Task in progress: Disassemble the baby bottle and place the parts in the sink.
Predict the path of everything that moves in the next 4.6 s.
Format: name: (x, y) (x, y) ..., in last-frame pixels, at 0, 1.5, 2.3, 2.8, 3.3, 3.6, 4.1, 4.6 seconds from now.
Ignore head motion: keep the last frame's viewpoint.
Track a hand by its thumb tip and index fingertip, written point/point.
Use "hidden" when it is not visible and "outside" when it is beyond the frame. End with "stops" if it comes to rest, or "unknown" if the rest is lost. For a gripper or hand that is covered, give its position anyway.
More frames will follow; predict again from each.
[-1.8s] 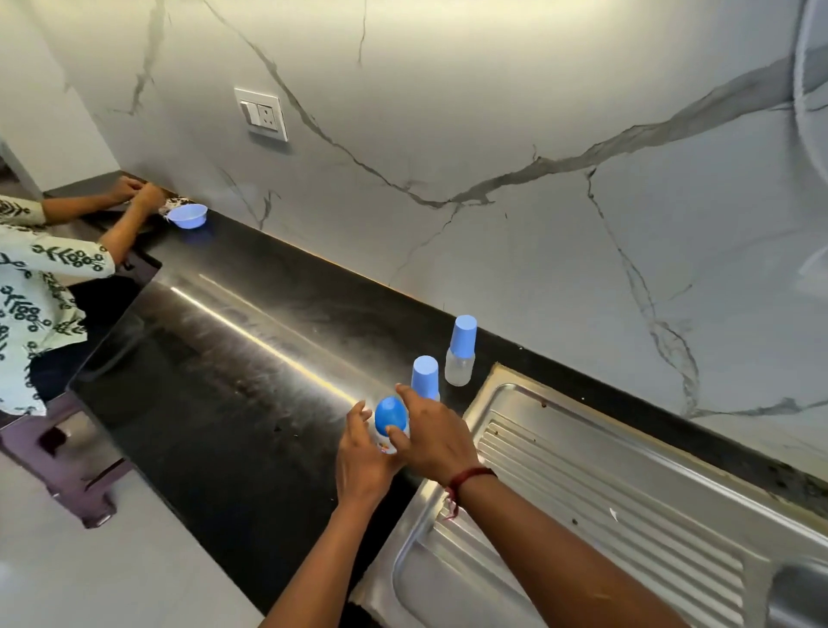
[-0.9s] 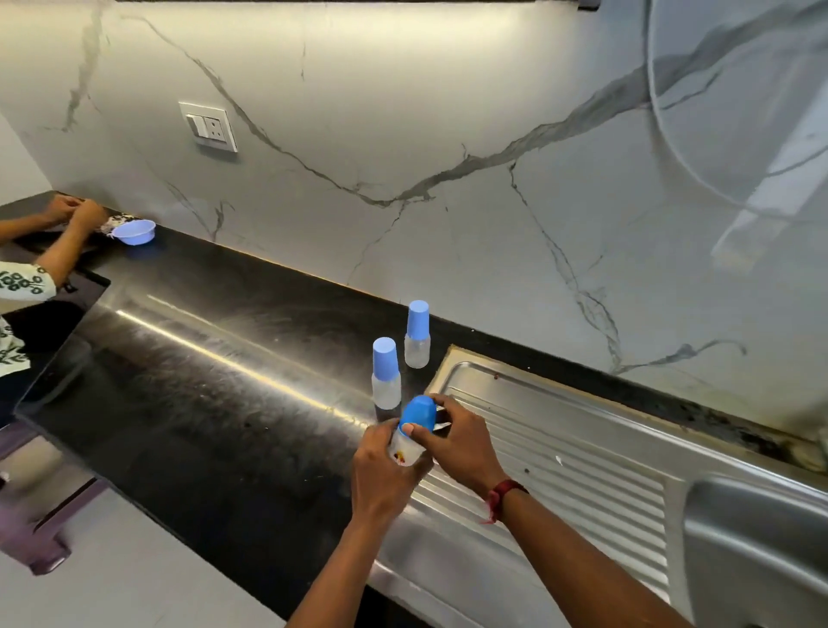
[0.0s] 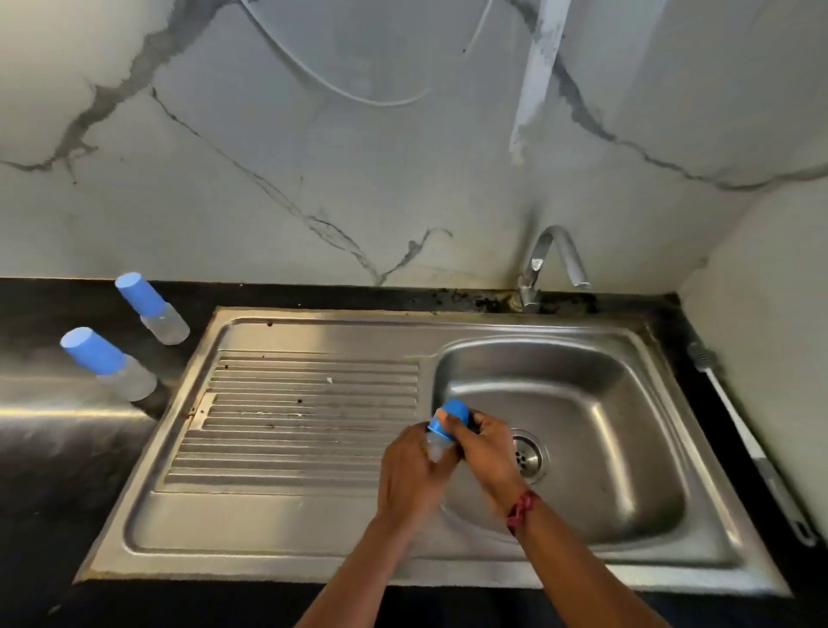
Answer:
dark blue domed bottle cap: (454, 413) (583, 466) hidden hidden hidden hidden (587, 478) (587, 478)
clear printed baby bottle body: (437, 447) (502, 470) (537, 444) (532, 449) (527, 439) (529, 438) (528, 452) (522, 461)
bright blue screw ring: (441, 429) (507, 438) (532, 431) (550, 427) (543, 421) (552, 423) (553, 429) (561, 420)
clear silicone nipple: hidden (513, 422) (567, 413) (566, 417) (559, 412) (567, 407) (567, 420) (578, 413)
left hand: (461, 442)/(446, 438) (520, 442)/(504, 443) (562, 459)/(530, 438) (562, 462)/(532, 439) (556, 452)/(531, 427) (562, 450)/(535, 422) (555, 461)/(528, 438) (536, 459)/(527, 447)
right hand: (437, 417)/(440, 426) (588, 474)/(584, 463) (534, 411)/(549, 441) (559, 433)/(542, 407) (544, 432)/(543, 403) (551, 404)/(539, 411) (555, 444)/(544, 408) (563, 430)/(554, 397)

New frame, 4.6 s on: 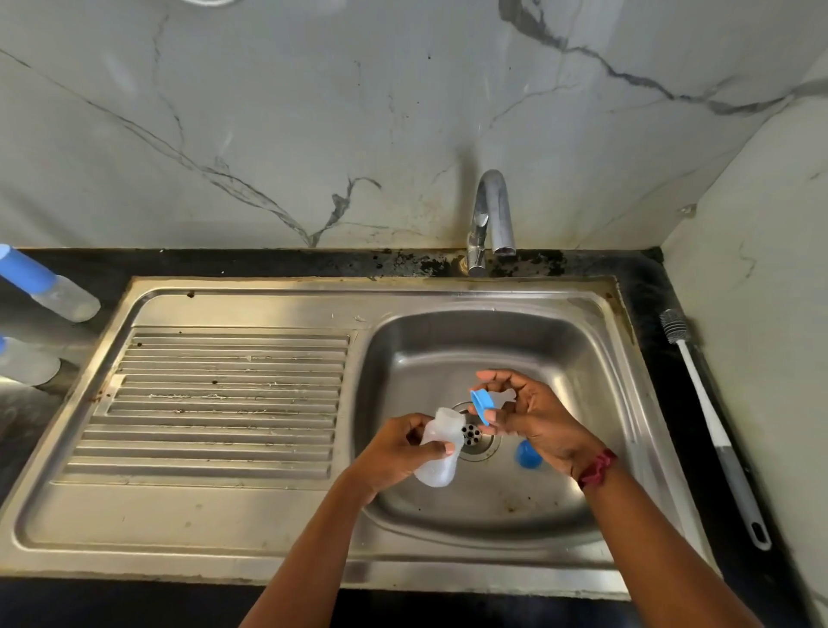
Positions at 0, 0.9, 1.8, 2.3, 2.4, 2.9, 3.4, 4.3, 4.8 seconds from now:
clear printed baby bottle body: (440, 449) (415, 448) hidden hidden hidden hidden hidden hidden hidden
bright blue screw ring: (483, 407) (494, 444) (474, 423) (458, 448) (455, 454) (464, 433) (510, 425) (493, 421) (489, 416)
clear silicone nipple: (502, 399) (511, 441) (497, 417) (476, 452) (474, 456) (480, 436) (526, 433) (513, 430) (507, 428)
left hand: (452, 450)/(446, 435) (416, 466)/(412, 431) (478, 434)/(474, 407) (460, 464)/(463, 424) (459, 471)/(462, 431) (463, 453)/(467, 412) (512, 445)/(509, 402) (499, 443)/(497, 402) (496, 442)/(492, 394)
right hand: (483, 419)/(477, 380) (488, 447)/(505, 432) (491, 418)/(489, 416) (466, 464)/(474, 440) (466, 472)/(472, 449) (475, 438)/(473, 430) (523, 434)/(518, 426) (494, 428)/(502, 432) (506, 440)/(504, 417)

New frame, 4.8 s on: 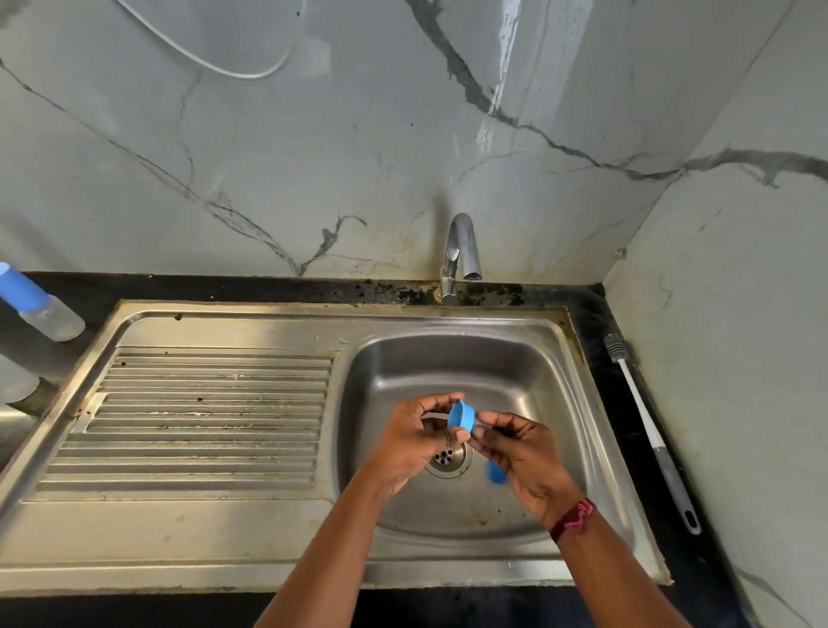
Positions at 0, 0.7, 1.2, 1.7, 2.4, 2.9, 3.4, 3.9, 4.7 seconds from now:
clear printed baby bottle body: hidden (391, 459) (391, 459) (391, 459) (391, 459) (391, 459) (391, 459) (401, 459) (393, 494)
bright blue screw ring: (462, 417) (475, 421) (471, 422) (471, 424) (478, 457) (461, 495) stops
clear silicone nipple: (477, 427) (472, 423) (468, 420) (459, 425) (440, 458) (438, 458) stops
left hand: (468, 438)/(464, 397) (487, 443)/(478, 399) (484, 443)/(471, 401) (479, 442)/(465, 413) (457, 478)/(444, 458) (441, 499)/(443, 473) (435, 501)/(436, 470) (401, 479)/(408, 436) (424, 482)/(420, 452)
right hand: (477, 435)/(475, 418) (487, 431)/(488, 419) (478, 440)/(474, 423) (488, 419)/(473, 417) (467, 476)/(471, 450) (464, 491)/(462, 486) (472, 477)/(471, 476) (510, 483)/(486, 454) (471, 494)/(455, 475)

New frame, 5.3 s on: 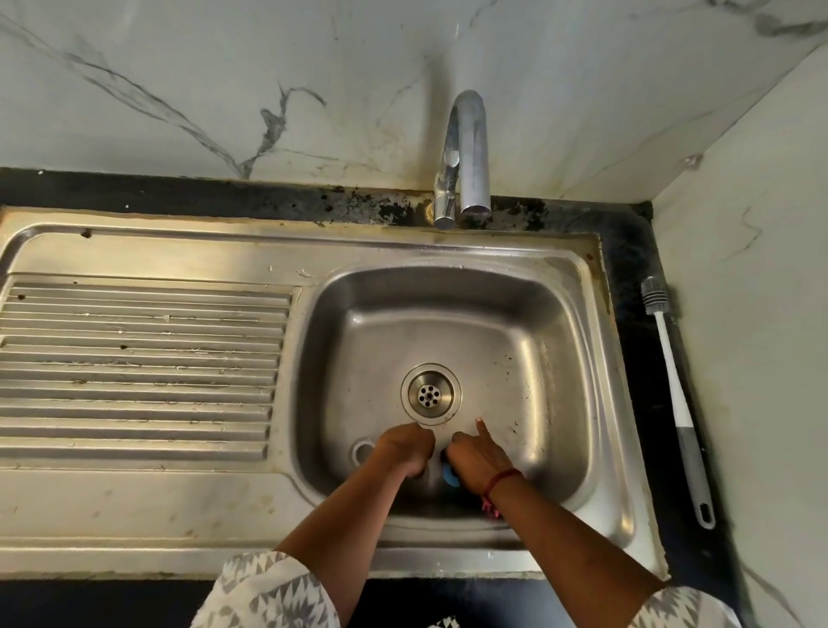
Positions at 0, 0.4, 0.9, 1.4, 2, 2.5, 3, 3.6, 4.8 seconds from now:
tall light blue bottle cap: hidden hidden hidden outside outside outside outside outside (294, 422)
plain clear baby bottle body: outside outside outside outside outside outside outside outside (288, 475)
light blue screw ring: hidden hidden hidden hidden outside outside outside outside (281, 445)
left hand: (411, 465)/(420, 452) (413, 466)/(426, 448) (402, 453)/(423, 422) (361, 416)/(379, 388) (274, 393)/(281, 374) outside outside outside (297, 447)/(291, 456)
right hand: (460, 461)/(452, 457) (462, 465)/(451, 446) (467, 453)/(448, 424) (424, 409)/(404, 398) (325, 392)/(316, 374) outside outside outside (303, 401)/(295, 400)

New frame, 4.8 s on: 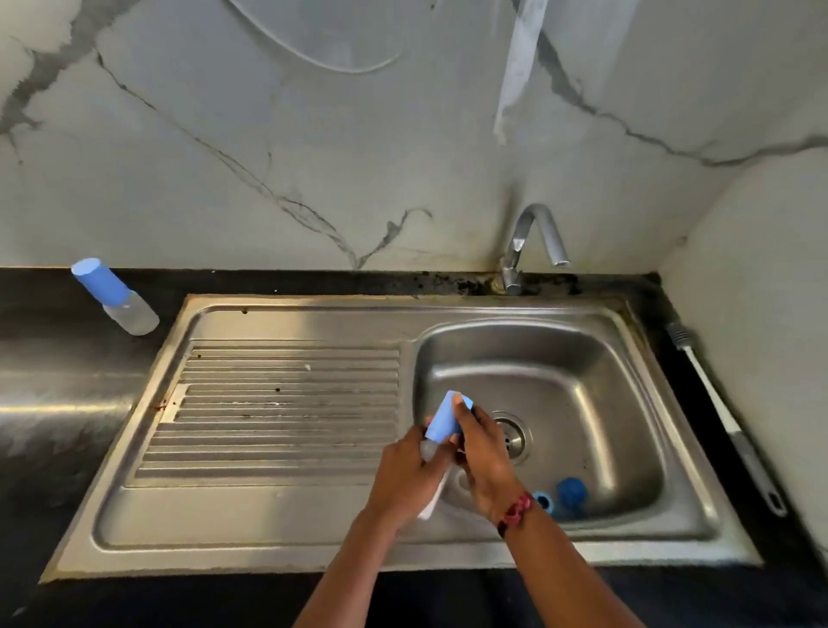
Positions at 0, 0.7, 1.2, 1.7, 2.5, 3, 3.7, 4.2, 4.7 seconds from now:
tall light blue bottle cap: (449, 414) (558, 398) (573, 375) (566, 433) (563, 444) hidden hidden hidden (586, 447)
plain clear baby bottle body: (431, 473) (542, 463) (526, 452) (504, 436) (515, 446) (535, 444) (534, 446) (512, 419) (501, 409)
light blue screw ring: (437, 435) (547, 423) (532, 417) (505, 402) (514, 410) (537, 410) (542, 412) (528, 404) (524, 401)
clear silicone nipple: hidden hidden (542, 404) (508, 388) (516, 395) (531, 397) (554, 399) (544, 397) (542, 398)
left hand: (452, 434)/(443, 445) (560, 426)/(550, 429) (543, 418)/(527, 432) (516, 401)/(501, 410) (520, 407)/(510, 432) (547, 419)/(529, 420) (566, 446)/(521, 425) (532, 439)/(511, 408) (512, 434)/(503, 398)
right hand: (452, 399)/(440, 404) (568, 382)/(538, 401) (575, 361)/(564, 367) (568, 436)/(561, 423) (572, 449)/(564, 426) (545, 390)/(539, 410) (547, 413)/(528, 410) (533, 424)/(522, 391) (525, 417)/(517, 393)

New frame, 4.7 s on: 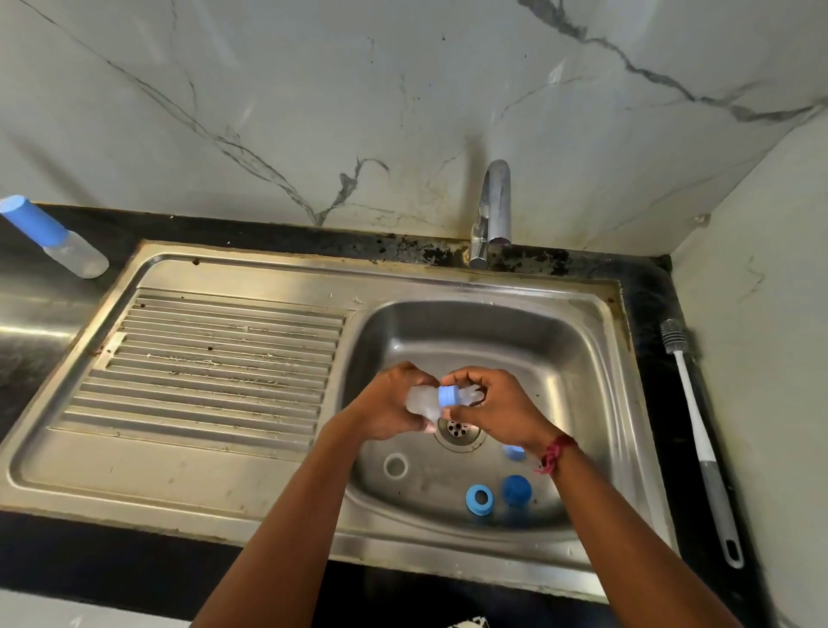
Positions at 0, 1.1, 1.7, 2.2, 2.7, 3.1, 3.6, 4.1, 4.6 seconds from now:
plain clear baby bottle body: (422, 401) (406, 420) stops
light blue screw ring: (449, 396) (484, 422) (478, 412) (479, 418) (475, 412) (471, 418) (475, 409) (476, 405) (486, 404)
clear silicone nipple: (471, 395) (502, 425) (499, 414) (498, 423) (495, 417) (487, 423) (484, 416) (480, 408) (477, 401)
left hand: (433, 430)/(435, 387) (405, 442)/(410, 414) (448, 407)/(443, 372) (480, 417)/(483, 412) (475, 406)/(482, 400) (469, 414)/(477, 405) (475, 405)/(480, 396) (481, 415)/(476, 392) (490, 419)/(481, 388)
right hand: (447, 414)/(443, 386) (482, 438)/(481, 410) (472, 427)/(475, 396) (495, 425)/(494, 406) (490, 418)/(492, 406) (484, 424)/(484, 412) (483, 413)/(489, 412) (488, 414)/(488, 398) (490, 408)/(494, 397)

